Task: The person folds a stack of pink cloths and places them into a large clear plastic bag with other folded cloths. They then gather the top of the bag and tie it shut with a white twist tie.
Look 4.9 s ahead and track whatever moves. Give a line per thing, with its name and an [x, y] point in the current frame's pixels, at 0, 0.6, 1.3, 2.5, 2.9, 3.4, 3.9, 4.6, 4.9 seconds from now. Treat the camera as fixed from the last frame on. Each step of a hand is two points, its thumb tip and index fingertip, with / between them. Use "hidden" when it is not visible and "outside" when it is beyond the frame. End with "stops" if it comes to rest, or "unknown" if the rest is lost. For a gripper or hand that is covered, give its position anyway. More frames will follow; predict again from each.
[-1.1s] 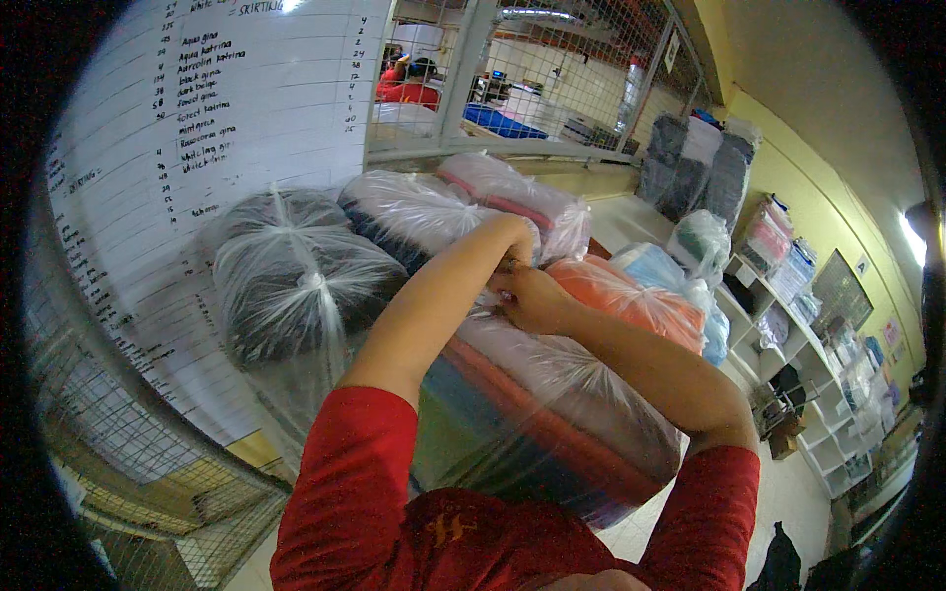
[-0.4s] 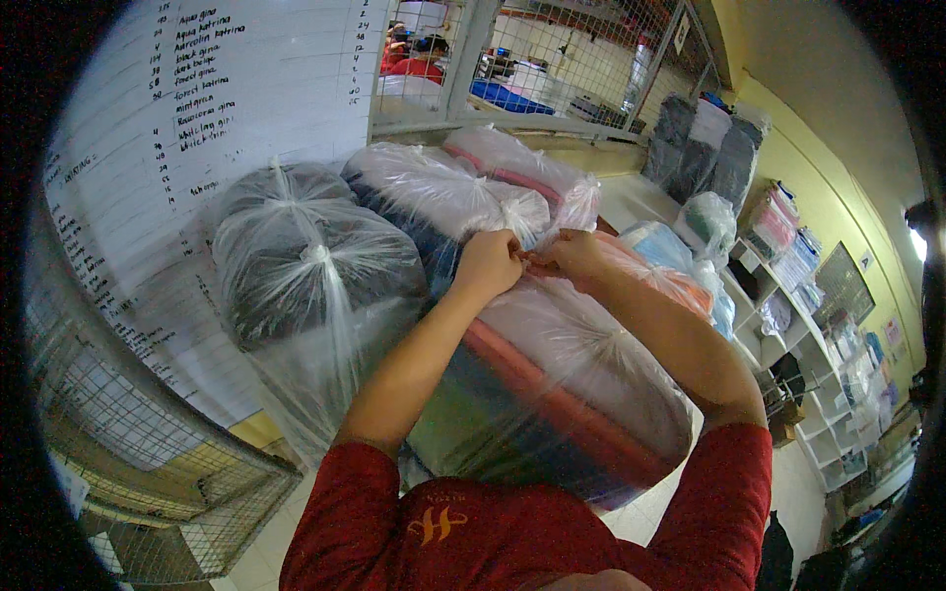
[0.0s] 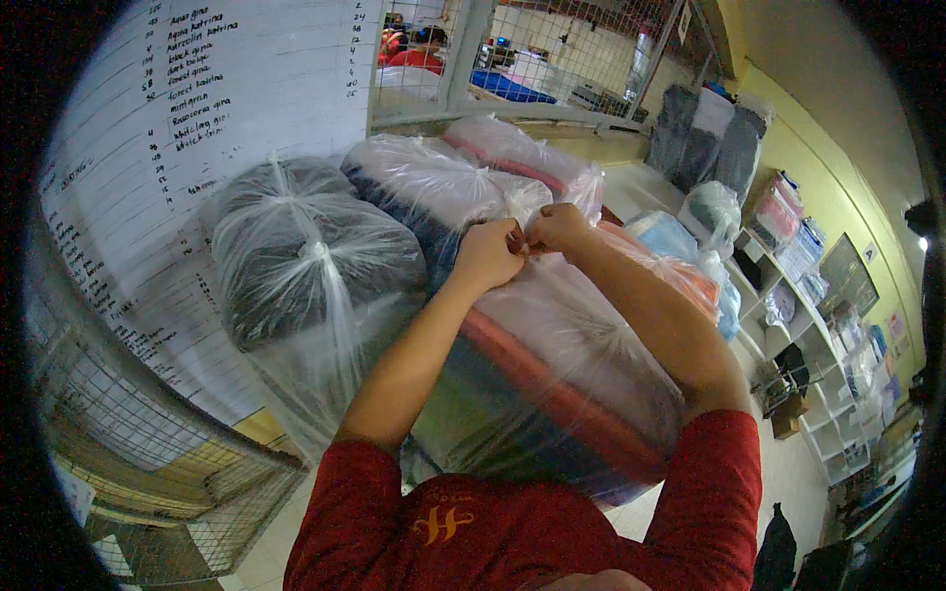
right hand: [535, 241]/[536, 234] [539, 259]/[527, 250] [540, 258]/[526, 253] [530, 259]/[528, 261] [529, 250]/[525, 252] [526, 251]/[520, 256] [530, 256]/[525, 249] [525, 255]/[528, 248] [521, 264]/[516, 253]

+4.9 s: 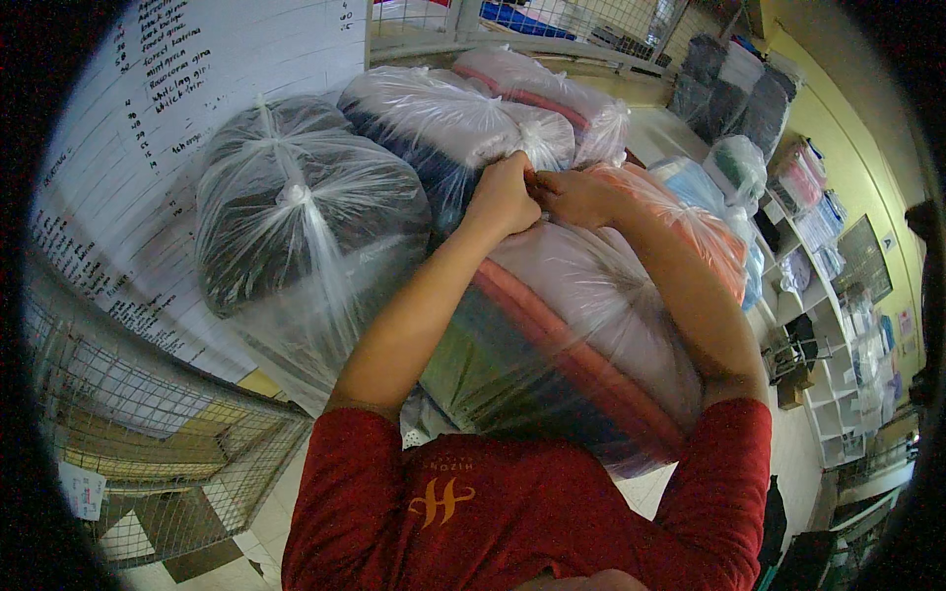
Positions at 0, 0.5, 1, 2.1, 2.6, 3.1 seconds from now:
right hand: [536, 203]/[531, 190] [541, 196]/[545, 202] [542, 186]/[551, 200] [538, 196]/[559, 213] [549, 193]/[550, 197] [543, 208]/[532, 190]

